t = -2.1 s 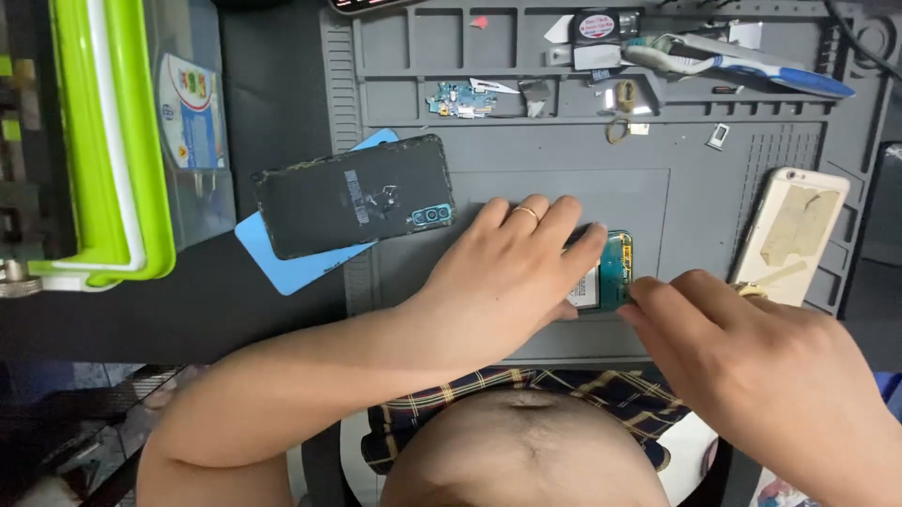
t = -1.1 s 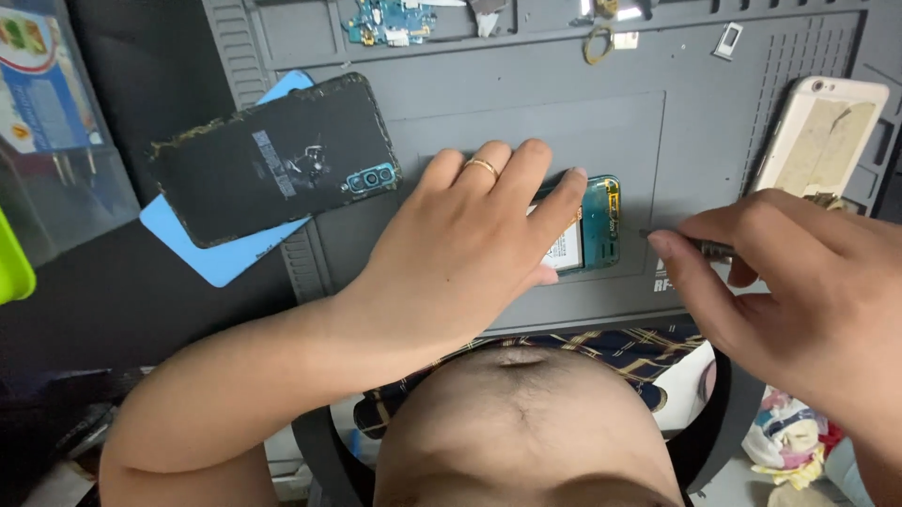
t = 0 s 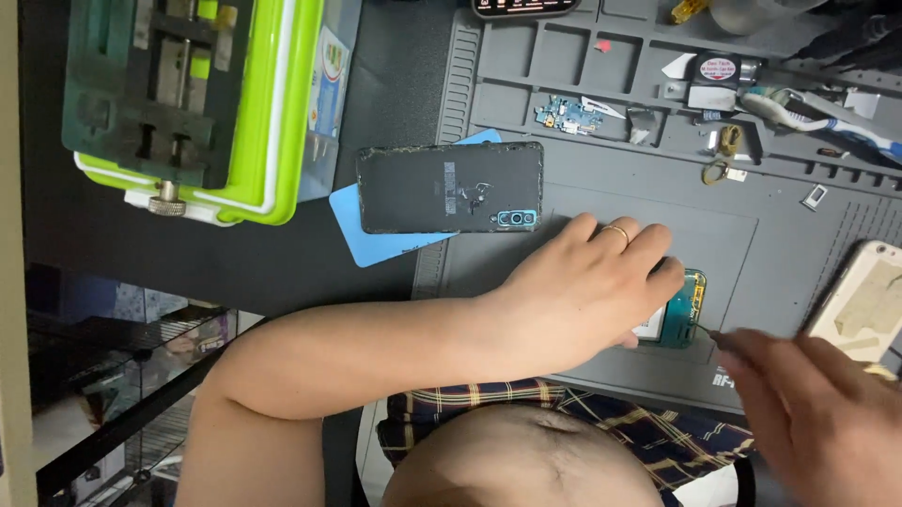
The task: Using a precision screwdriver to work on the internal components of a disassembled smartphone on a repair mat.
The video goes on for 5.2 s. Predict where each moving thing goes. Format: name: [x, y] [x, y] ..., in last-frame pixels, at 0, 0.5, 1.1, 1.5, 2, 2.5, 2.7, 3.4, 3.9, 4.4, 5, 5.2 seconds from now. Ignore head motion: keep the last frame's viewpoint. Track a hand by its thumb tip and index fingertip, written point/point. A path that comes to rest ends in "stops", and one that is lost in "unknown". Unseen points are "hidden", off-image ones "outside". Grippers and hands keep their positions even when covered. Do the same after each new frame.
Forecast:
opened teal smartphone: [620, 299] [620, 297] [619, 297] [609, 296] [607, 296] [614, 299] [614, 296] [676, 328] [617, 316] stops
precision screwdriver: [733, 345] [741, 350] [747, 357] [743, 384] [730, 385] [764, 375] [739, 387] [813, 439] [768, 420] [756, 414] [733, 404] [720, 400]
left hand: [620, 333]/[648, 275] [618, 333]/[647, 272] [617, 334]/[655, 272] [613, 332]/[653, 265] [614, 331]/[658, 261] [608, 337]/[641, 275] [611, 343]/[635, 271] [708, 335]/[662, 305] [578, 315]/[517, 331] [624, 392]/[636, 309] [636, 380]/[639, 307] [636, 376]/[637, 307]
right hand: [727, 356]/[733, 336] [714, 359]/[770, 374] [728, 373]/[745, 349] [725, 392]/[752, 386] [702, 387]/[738, 381] [754, 391]/[780, 363] [730, 388]/[751, 378] [814, 449]/[819, 420] [767, 440]/[787, 417] [759, 432]/[777, 410] [733, 411]/[751, 404] [719, 409]/[739, 397]

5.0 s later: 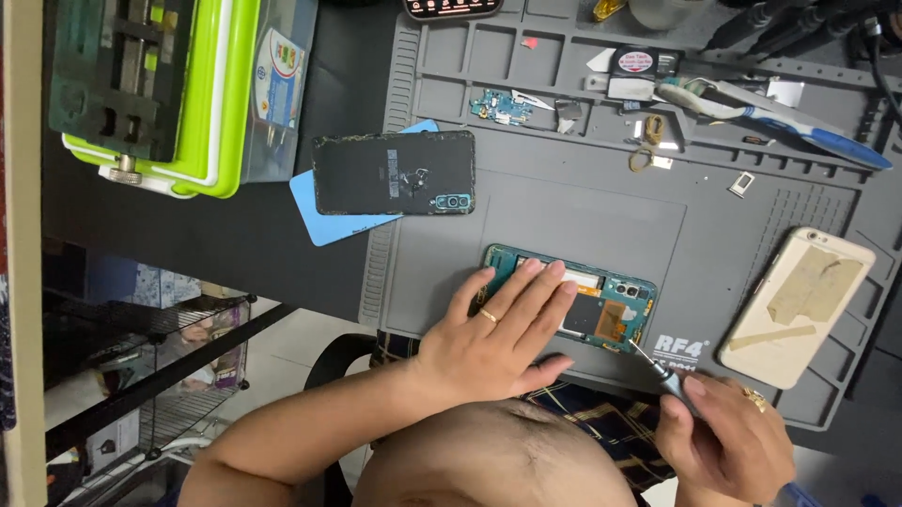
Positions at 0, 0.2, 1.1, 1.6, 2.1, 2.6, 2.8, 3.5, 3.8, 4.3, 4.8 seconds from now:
precision screwdriver: [675, 386] [665, 383] [656, 375] [655, 376] [652, 378] [647, 379] stops
left hand: [573, 357]/[572, 283] [572, 352]/[569, 284] [569, 349]/[569, 292] [568, 343]/[572, 294] [562, 345]/[568, 303] stops
right hand: [673, 393]/[693, 387] [663, 391]/[683, 380] [657, 386]/[673, 376] [655, 389]/[672, 376] [654, 389]/[668, 378] [647, 392]/[663, 377] [644, 394]/[661, 380] stops

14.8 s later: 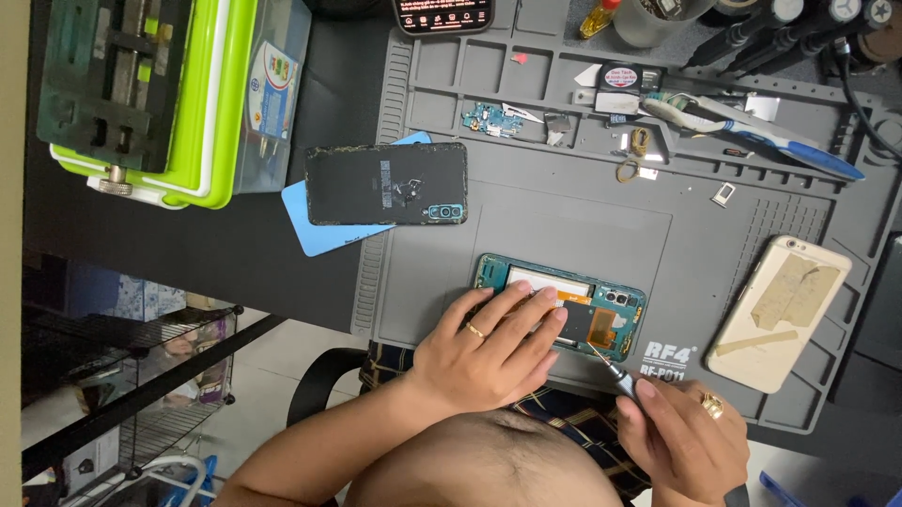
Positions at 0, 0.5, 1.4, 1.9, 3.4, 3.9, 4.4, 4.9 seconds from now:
precision screwdriver: [627, 384] [628, 386] [629, 388] [629, 387] [637, 430] [604, 324] [610, 307] [639, 277]
left hand: [554, 352]/[560, 312] [554, 352]/[560, 314] [553, 352]/[561, 312] [555, 352]/[561, 312] [699, 305]/[770, 290] [659, 219]/[649, 243] [661, 212]/[651, 218] [652, 206]/[683, 210]
right hand: [626, 401]/[643, 387] [625, 401]/[643, 389] [627, 402]/[642, 390] [629, 402]/[644, 388] [650, 448]/[653, 402] [613, 335]/[609, 298] [621, 322]/[621, 286] [639, 291]/[650, 259]

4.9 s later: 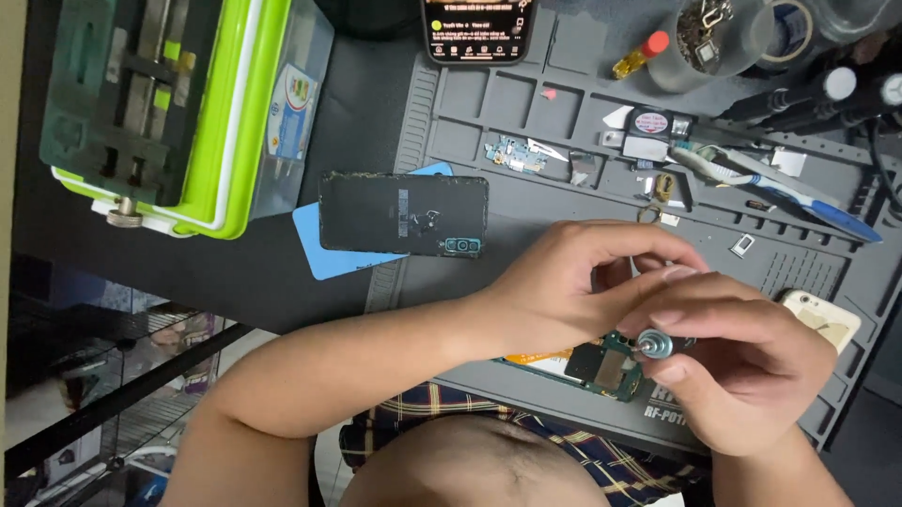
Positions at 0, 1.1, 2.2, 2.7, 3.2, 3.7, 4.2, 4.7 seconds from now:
precision screwdriver: [657, 344] [673, 332] [671, 334] stops
left hand: [675, 273]/[704, 277] [683, 311]/[687, 281] [685, 308]/[699, 285] [686, 306]/[694, 290] [684, 320]/[668, 295] [687, 309]/[698, 289] stops
right hand: [655, 358]/[669, 325] [667, 343]/[681, 308] [667, 350]/[678, 313] stops

